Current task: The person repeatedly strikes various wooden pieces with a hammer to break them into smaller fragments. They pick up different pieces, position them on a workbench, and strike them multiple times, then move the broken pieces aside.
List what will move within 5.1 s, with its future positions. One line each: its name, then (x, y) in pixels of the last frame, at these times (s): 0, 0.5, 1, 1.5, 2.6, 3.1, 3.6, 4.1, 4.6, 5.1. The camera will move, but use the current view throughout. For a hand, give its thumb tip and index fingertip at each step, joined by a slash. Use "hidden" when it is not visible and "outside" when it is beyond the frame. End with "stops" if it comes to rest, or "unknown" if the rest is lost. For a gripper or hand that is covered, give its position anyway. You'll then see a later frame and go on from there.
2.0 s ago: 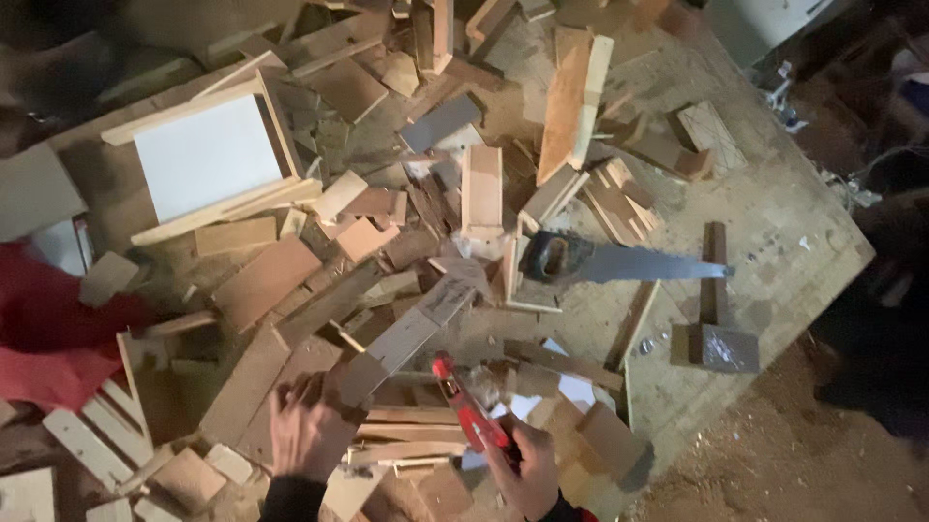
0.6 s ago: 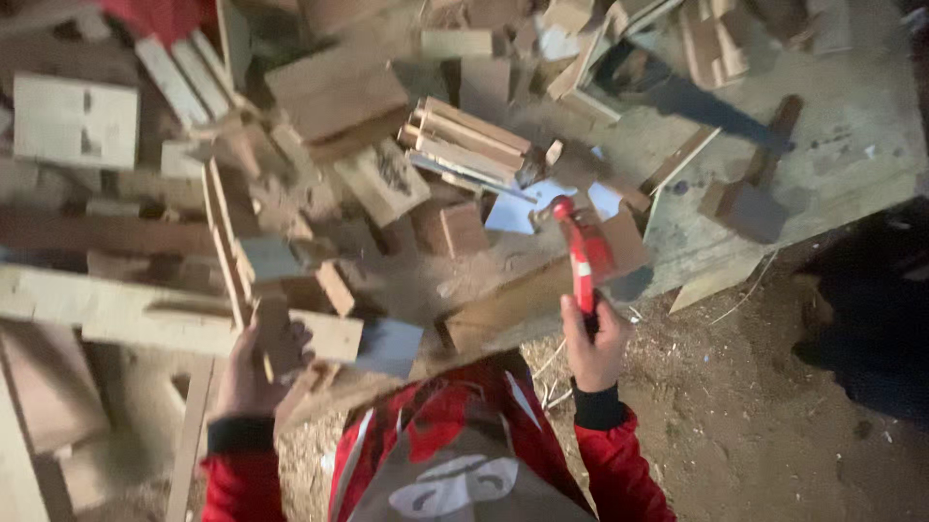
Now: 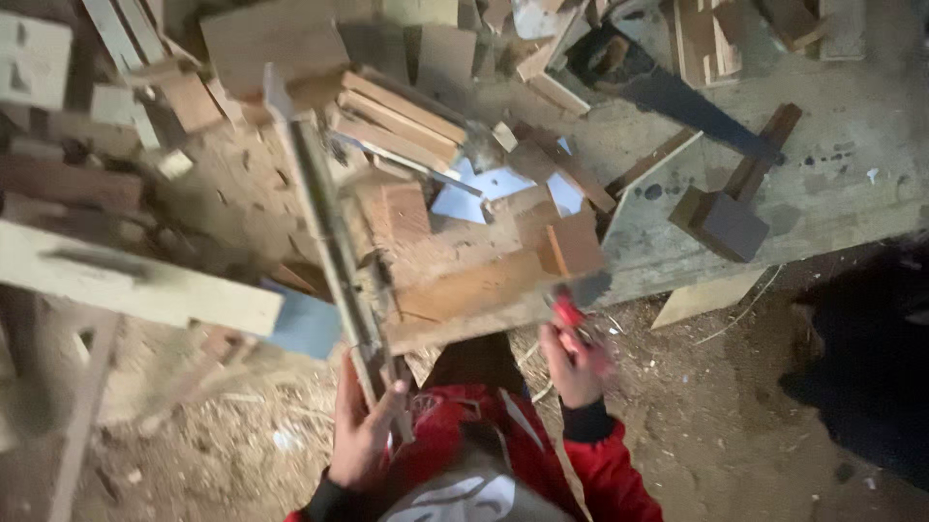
red claw hammer: (576, 331) (576, 255) (572, 264) (581, 281) (633, 264) (629, 266) (630, 303) (617, 308) stops
wooden arrow sign with handwriting: (334, 254) (438, 313) (477, 309) (502, 292) (579, 246) (587, 252) (602, 273) (596, 266) (591, 272) (593, 274)
left hand: (399, 382)/(380, 347) (492, 396)/(467, 367) (499, 407)/(484, 385) (523, 389)/(495, 353) (624, 331)/(576, 299) (549, 326)/(530, 323) (564, 329)/(536, 307) (559, 334)/(543, 332) (564, 316)/(534, 318) (567, 321)/(549, 328)
right hand: (548, 332)/(548, 320) (565, 270)/(584, 258) (560, 288)/(574, 287) (572, 300)/(565, 296) (606, 302)/(617, 289) (605, 297)/(607, 280) (606, 332)/(611, 298) (607, 341)/(615, 302) (603, 341)/(615, 309) (606, 341)/(610, 294)

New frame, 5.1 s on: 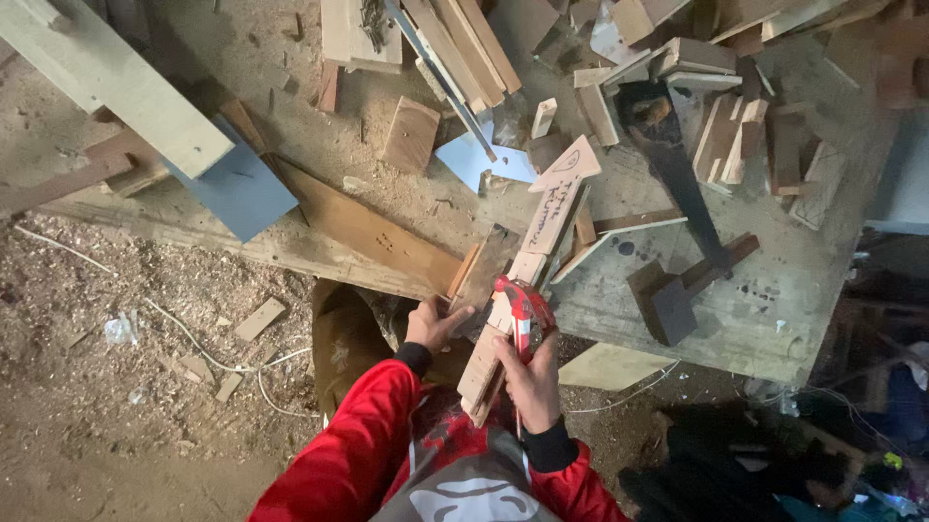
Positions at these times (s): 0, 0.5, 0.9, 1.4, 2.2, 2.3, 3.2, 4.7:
red claw hammer: (523, 316) (566, 331) (638, 356) (590, 341) (519, 323) (517, 329) (590, 329) (572, 310)
wooden arrow sign with handwriting: (525, 273) (548, 284) (643, 285) (633, 285) (642, 275) stops
left hand: (470, 309)/(449, 307) (478, 308)/(459, 301) (507, 326)/(513, 313) (403, 276)/(404, 267) (410, 268)/(423, 224) (399, 288)/(433, 229) (450, 281)/(502, 233) (400, 293)/(411, 253)
right hand: (500, 338)/(529, 299) (534, 340)/(557, 317) (613, 356)/(628, 348) (580, 347)/(624, 332) (522, 330)/(544, 326) (521, 334)/(545, 326) (596, 345)/(621, 333) (577, 317)/(594, 306)

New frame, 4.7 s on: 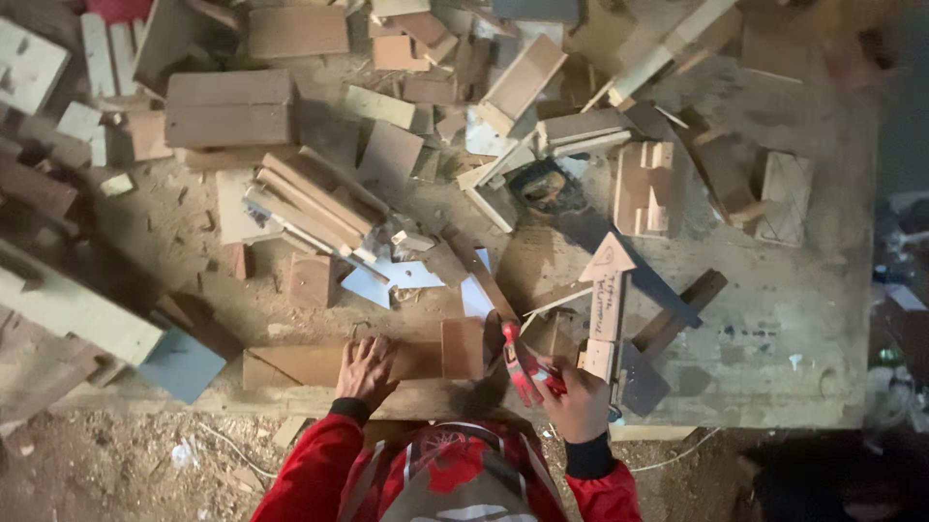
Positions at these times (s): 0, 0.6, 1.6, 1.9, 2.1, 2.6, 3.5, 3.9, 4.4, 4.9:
red claw hammer: (530, 370) (496, 370) (268, 314) (209, 305) (148, 290) (88, 282) (37, 299) (57, 287) (153, 347) (202, 370)
left hand: (395, 382)/(395, 343) (383, 403)/(365, 378) (187, 363)/(180, 350) (112, 361)/(110, 343) (76, 331)/(78, 316) outside (30, 344)/(2, 313) (17, 289)/(14, 284) (195, 246)/(213, 247) (216, 240)/(229, 241)
right hand: (537, 376)/(549, 360) (500, 368)/(501, 349) (261, 335)/(282, 332) (197, 318)/(221, 319) (131, 302)/(154, 296) (82, 307)/(121, 311) (12, 309)/(40, 316) (38, 307)/(67, 311) (137, 359)/(151, 362) (187, 377)/(200, 379)

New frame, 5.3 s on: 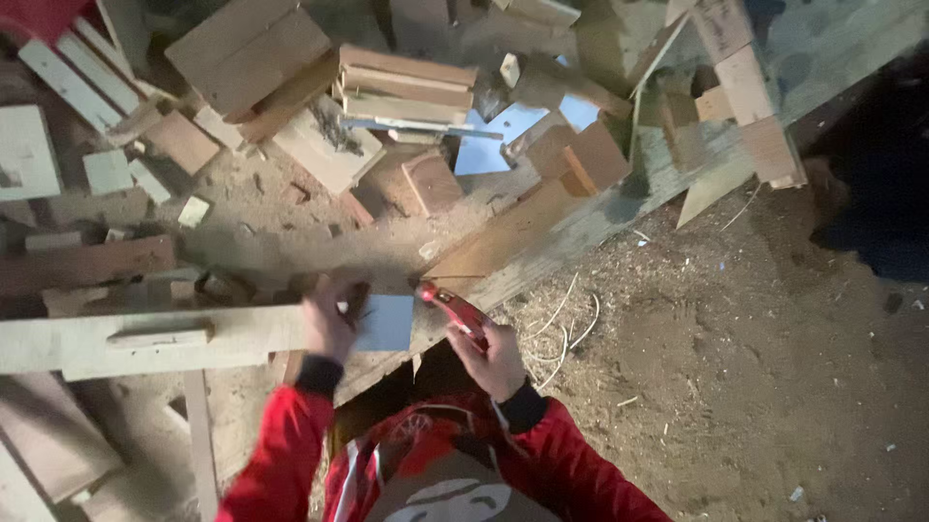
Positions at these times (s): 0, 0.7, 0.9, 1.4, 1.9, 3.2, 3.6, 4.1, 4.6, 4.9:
red claw hammer: (460, 316) (585, 319) (594, 274) (581, 288) (544, 288) (545, 280) (602, 289) (534, 273) (567, 271) (537, 271)
left hand: (352, 277)/(368, 274) (444, 304)/(444, 294) (460, 288)/(461, 282) (483, 273)/(479, 268) (492, 270)/(488, 259) (495, 263)/(475, 254) (488, 293)/(464, 263) stops
right hand: (453, 329)/(456, 323) (550, 329)/(547, 346) (578, 318)/(580, 323) (582, 329)/(592, 338) (562, 318)/(561, 325) (567, 305)/(572, 322) (584, 304)/(584, 319) (560, 303)/(568, 324) (578, 308)/(584, 325) (561, 303)/(569, 323)

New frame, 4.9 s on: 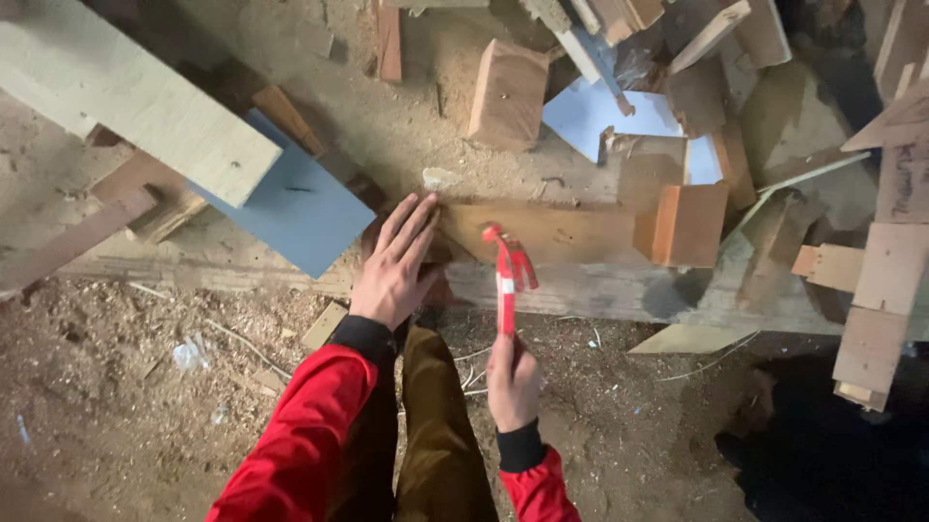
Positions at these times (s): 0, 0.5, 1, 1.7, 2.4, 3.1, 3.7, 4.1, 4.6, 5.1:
red claw hammer: (507, 284) (501, 289) (554, 299) (497, 310) (504, 312) (485, 308) (515, 354) (506, 309) (495, 323) (542, 365)
brown plank with a block on its end: (549, 232) (549, 232) (549, 232) (549, 232) (549, 232) (549, 232) (540, 251) (537, 250) (537, 244) (544, 263)
left hand: (432, 266)/(437, 211) (427, 272)/(437, 212) (434, 289)/(428, 214) (426, 286)/(425, 210) (438, 299)/(433, 221) (431, 303)/(423, 219) (433, 306)/(429, 235) (425, 303)/(420, 224) (425, 301)/(420, 230) (459, 315)/(451, 257)
right hand: (504, 340)/(492, 368) (503, 340)/(494, 361) (540, 357)/(519, 376) (502, 356)/(490, 379) (508, 362)/(496, 384) (495, 358)/(487, 386) (513, 403)/(502, 422) (510, 367)/(499, 395) (499, 380)/(488, 408) (533, 409)/(518, 418)

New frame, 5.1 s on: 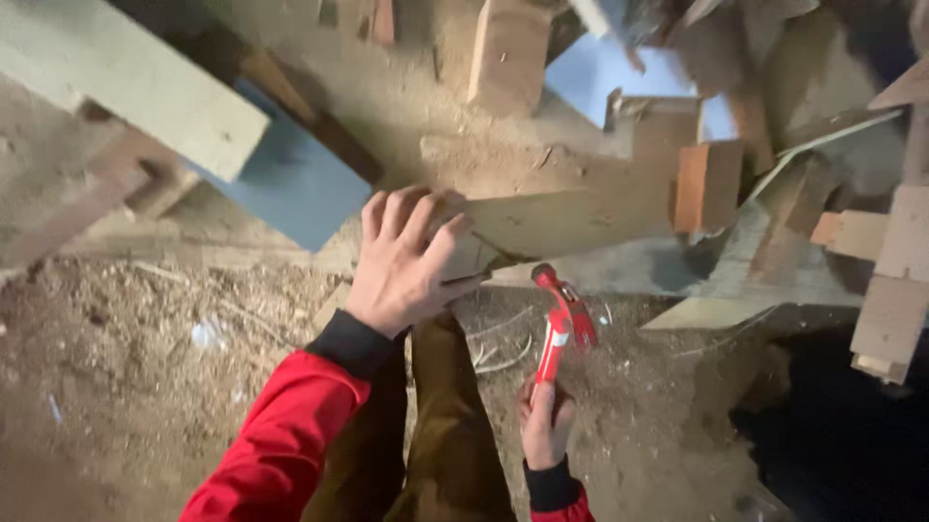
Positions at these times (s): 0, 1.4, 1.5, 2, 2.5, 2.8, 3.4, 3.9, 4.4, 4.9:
red claw hammer: (556, 334) (523, 285) (528, 276) (513, 270) (493, 289) (555, 313) (543, 306) (542, 289) (517, 243) (502, 262)
brown plank with a block on its end: (563, 220) (559, 205) (569, 202) (562, 197) (555, 205) (554, 203) (555, 211) (555, 215) (557, 215) (554, 203)
left hand: (470, 277)/(462, 214) (440, 265)/(438, 176) (445, 269)/(436, 181) (440, 266)/(434, 197) (429, 260)/(433, 188) (429, 266)/(422, 208) (431, 267)/(406, 199) (432, 265)/(412, 198) (431, 255)/(424, 198) (434, 237)/(447, 190)
right hand: (546, 377)/(530, 386) (530, 344)/(518, 370) (526, 337)/(514, 364) (525, 333)/(519, 362) (506, 343)/(500, 337) (540, 359)/(525, 373) (544, 352)/(533, 376) (542, 356)/(534, 349) (524, 332)/(554, 273) (529, 371)/(537, 294)

